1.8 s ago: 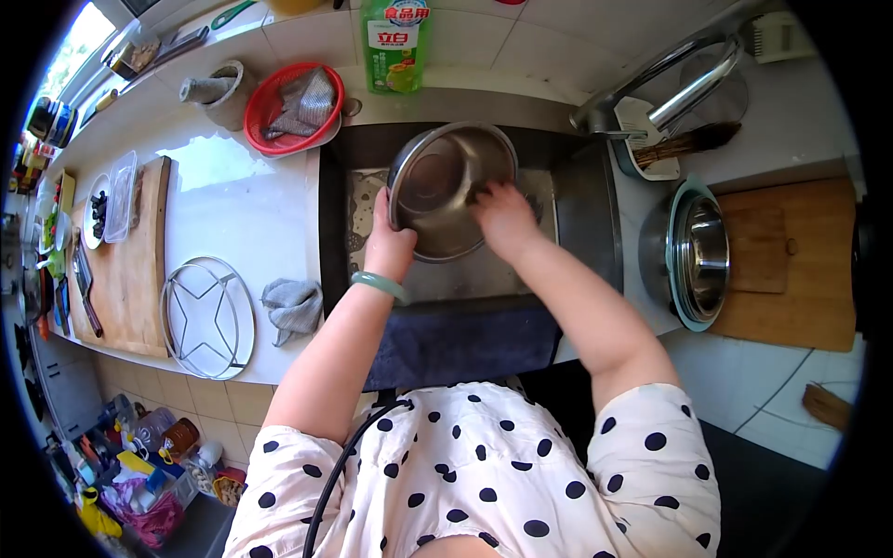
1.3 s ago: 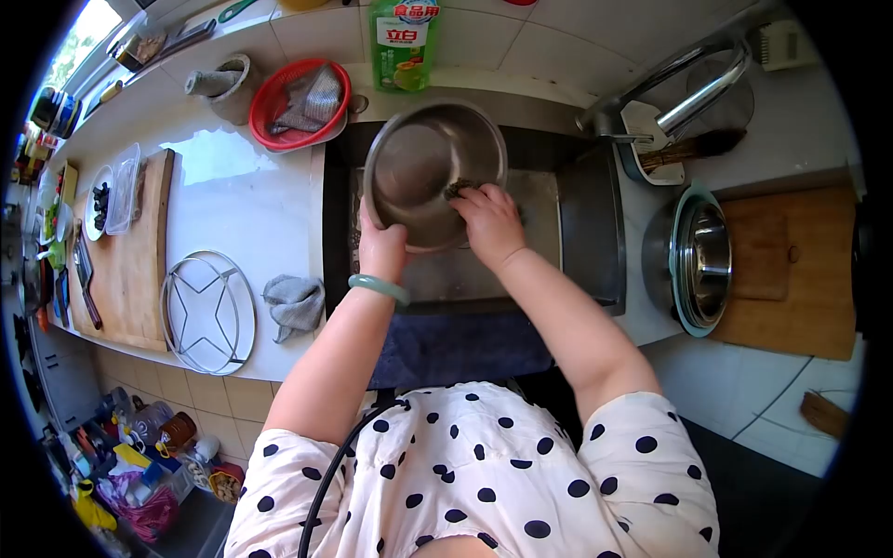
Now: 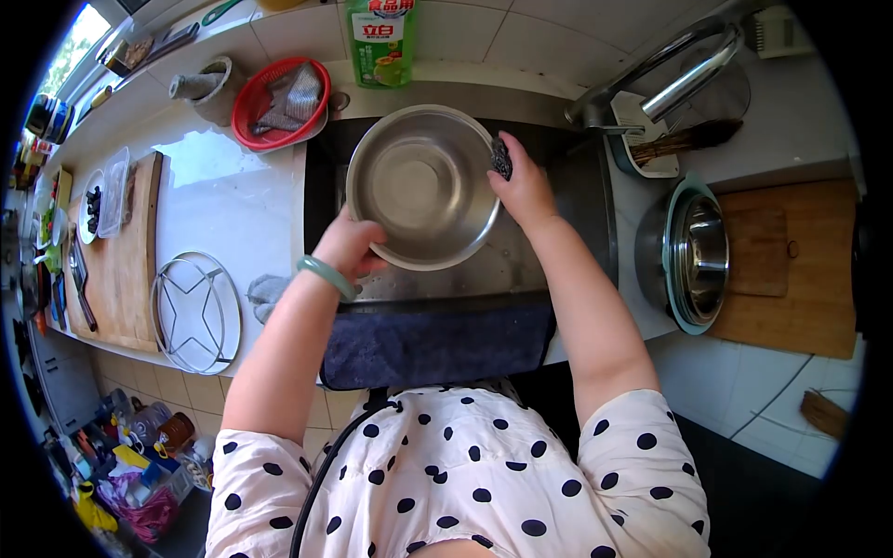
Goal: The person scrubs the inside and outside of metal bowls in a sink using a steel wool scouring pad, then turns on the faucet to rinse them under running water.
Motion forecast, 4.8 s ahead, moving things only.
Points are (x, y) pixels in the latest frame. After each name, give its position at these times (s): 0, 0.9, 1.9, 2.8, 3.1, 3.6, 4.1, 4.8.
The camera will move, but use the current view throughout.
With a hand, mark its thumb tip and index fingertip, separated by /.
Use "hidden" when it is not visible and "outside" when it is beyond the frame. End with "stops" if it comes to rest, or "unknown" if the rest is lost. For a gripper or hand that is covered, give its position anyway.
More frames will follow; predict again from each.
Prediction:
stainless steel bowl: (424, 187) (439, 196) (386, 185) (410, 185) (409, 188) (447, 214) (454, 216) (430, 215)
steel wool scouring pad: (501, 158) (447, 193) (404, 233) (493, 216) (479, 238) (461, 219) (408, 241) (436, 216)
left hand: (383, 234)/(384, 208) (408, 254)/(409, 234) (382, 248)/(389, 247) (366, 209)/(363, 205) (406, 240)/(414, 237) (409, 259)/(392, 227) (398, 259)/(378, 214) (380, 253)/(373, 218)
right hand: (491, 172)/(507, 134) (439, 215)/(440, 192) (415, 253)/(410, 244) (482, 195)/(490, 180) (470, 217)/(484, 205) (459, 245)/(460, 233) (412, 243)/(405, 240) (436, 242)/(433, 232)

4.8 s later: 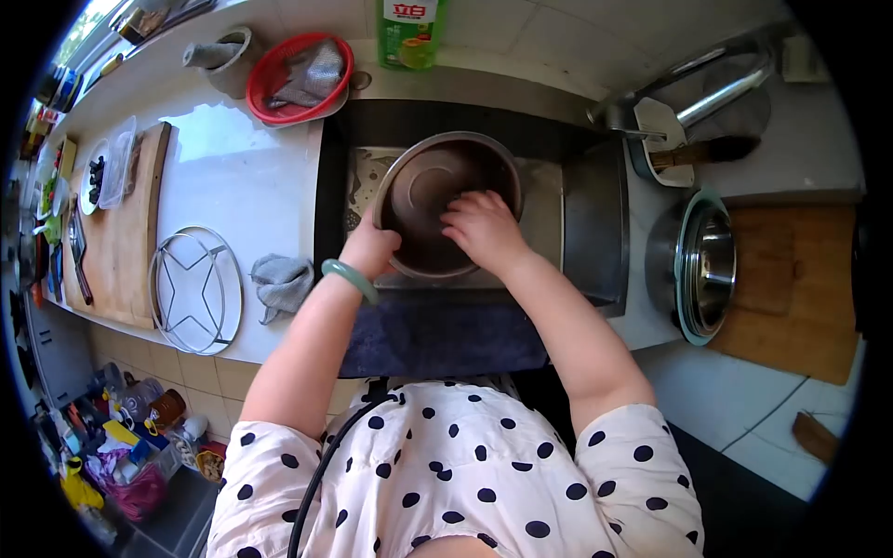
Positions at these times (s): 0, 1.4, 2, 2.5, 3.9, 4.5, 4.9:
stainless steel bowl: (448, 204) (468, 194) (474, 197) (466, 198) (429, 164) (434, 173) (455, 154)
steel wool scouring pad: (455, 205) (484, 208) (444, 244) (448, 241) (429, 237) (509, 169) (527, 208)
left hand: (394, 239)/(387, 202) (420, 238)/(396, 195) (418, 242)/(395, 199) (420, 246)/(395, 204) (405, 223)/(399, 210) (409, 237)/(404, 218) (403, 198)/(383, 162)
right hand: (453, 232)/(450, 221) (482, 226)/(483, 222) (450, 251)/(445, 241) (456, 245)/(454, 243) (430, 265)/(432, 251) (502, 183)/(517, 167) (517, 187)/(523, 171)

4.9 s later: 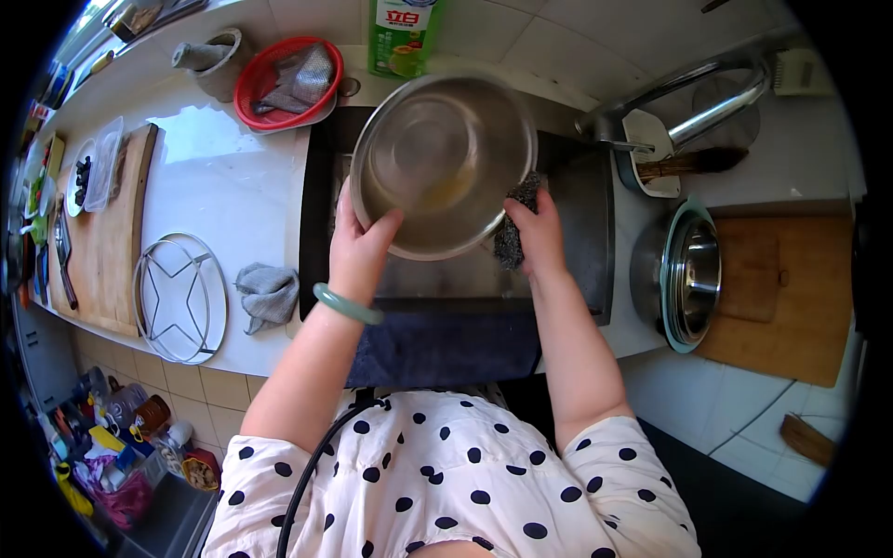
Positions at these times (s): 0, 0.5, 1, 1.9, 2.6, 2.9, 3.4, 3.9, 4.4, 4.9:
stainless steel bowl: (444, 166) (432, 174) (465, 186) (460, 189) (466, 206) (469, 208) (480, 212) (465, 218) (463, 221) (444, 207)
steel wool scouring pad: (515, 220) (521, 180) (445, 234) (491, 203) (465, 244) (456, 258) (427, 230) (410, 230) (416, 246) (415, 240)
left hand: (391, 210)/(371, 173) (404, 239)/(397, 217) (417, 241)/(395, 208) (420, 249)/(405, 215) (421, 254)/(404, 219) (420, 252)/(403, 218) (434, 261)/(423, 229) (433, 270)/(436, 260) (432, 274)/(432, 254) (411, 260)/(417, 247)
right hand: (506, 199)/(511, 183) (525, 193)/(537, 172) (457, 245)/(453, 237) (493, 221)/(492, 216) (473, 255)/(467, 254) (463, 256)/(458, 258) (425, 233)/(422, 217) (421, 230)/(416, 223) (408, 226)/(407, 217) (425, 253)/(421, 241)

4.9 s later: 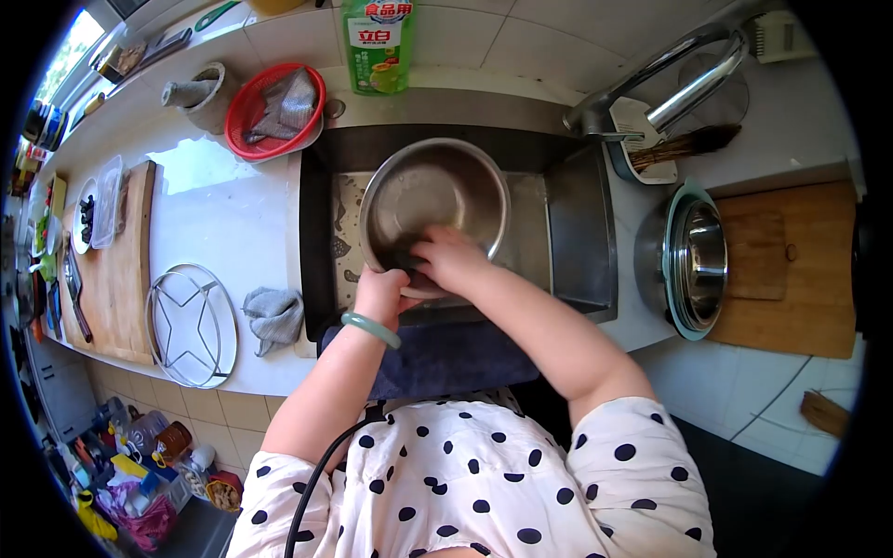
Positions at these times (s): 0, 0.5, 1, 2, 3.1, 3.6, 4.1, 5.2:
stainless steel bowl: (435, 218) (449, 225) (441, 248) (451, 255) (436, 217) (428, 202) (420, 202) (446, 233)
steel wool scouring pad: (412, 252) (467, 218) (480, 180) (390, 214) (512, 232) (493, 244) (482, 259) (461, 148)
left hand: (408, 273)/(413, 260) (409, 276)/(402, 252) (395, 288)/(390, 251) (393, 264)/(397, 228) (388, 251)/(387, 223) (402, 257)/(398, 238) (403, 259)/(399, 243) (390, 256)/(397, 232)
right hand: (423, 265)/(418, 253) (470, 246)/(467, 242) (486, 198)/(484, 170) (406, 225)/(405, 213) (501, 220)/(507, 213) (482, 223)/(492, 223) (478, 235)/(484, 227) (471, 169)/(476, 148)

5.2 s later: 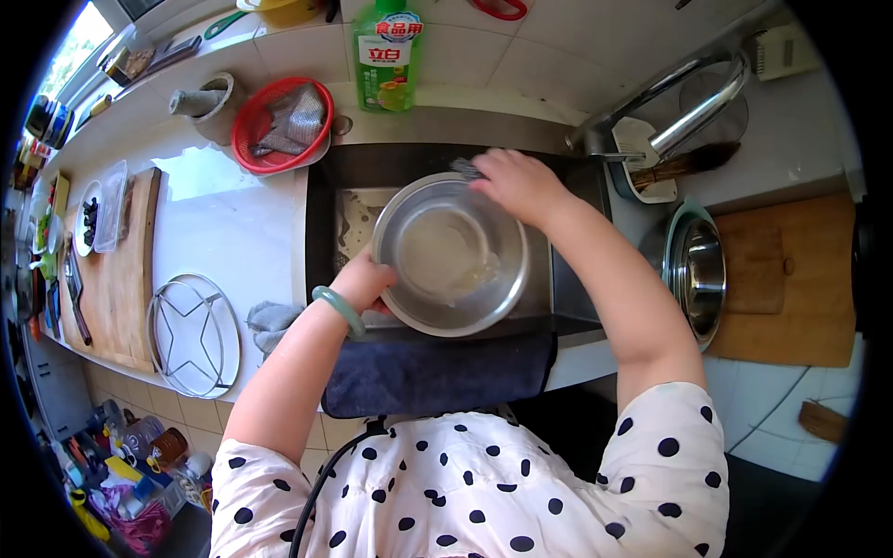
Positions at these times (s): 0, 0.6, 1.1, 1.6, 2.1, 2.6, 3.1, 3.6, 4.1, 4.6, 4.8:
stainless steel bowl: (451, 254) (432, 236) (443, 226) (457, 235) (455, 257) (429, 227) (418, 246) (424, 256) (417, 265) stops
steel wool scouring pad: (467, 170) (506, 213) (509, 274) (526, 277) (437, 244) (497, 260) (441, 222) (464, 191) (437, 208) (428, 242) (467, 240)
left hand: (396, 275)/(402, 251) (391, 273)/(388, 244) (423, 277)/(423, 274) (434, 310)/(439, 293) (433, 259)/(435, 264) (358, 217)/(389, 209) (367, 238)/(394, 234) (355, 243)/(386, 238) (361, 252)/(388, 247) stops
right hand: (477, 190)/(482, 170) (492, 216)/(510, 212) (503, 252)/(508, 247) (521, 237)/(521, 232) (451, 264)/(449, 249) (505, 215)/(491, 209) (446, 233)/(444, 220) (478, 206)/(479, 198) (446, 223)/(445, 220) (444, 261)/(444, 254) (470, 246)/(471, 238)

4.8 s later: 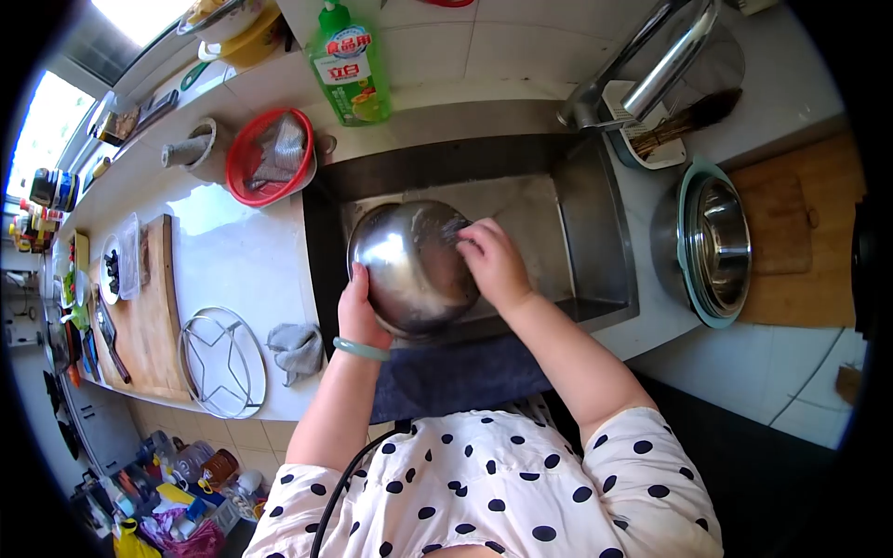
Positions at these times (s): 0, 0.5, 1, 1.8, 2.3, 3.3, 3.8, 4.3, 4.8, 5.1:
stainless steel bowl: (413, 268) (428, 280) (410, 252) (405, 244) (417, 252) (414, 257) (395, 253) (436, 263) (420, 254) (418, 248)
steel wool scouring pad: (458, 239) (431, 264) (402, 293) (433, 242) (405, 299) (430, 312) (434, 236) (468, 232) (435, 240) (426, 243)
left hand: (355, 263)/(383, 259) (384, 266)/(409, 282) (348, 242)/(379, 239) (345, 270)/(371, 251) (354, 268)/(381, 251) (333, 260)/(399, 234) (389, 282)/(396, 260) (383, 245)/(406, 249) (374, 247)/(373, 252) (410, 262)/(372, 240)
right hand: (462, 245)/(463, 236) (421, 260)/(424, 257) (419, 312)/(414, 307) (438, 255)/(441, 242) (428, 321)/(419, 314) (449, 330)/(436, 319) (444, 264)/(445, 238) (464, 240)/(468, 226) (440, 250)/(438, 237) (432, 254)/(429, 245)

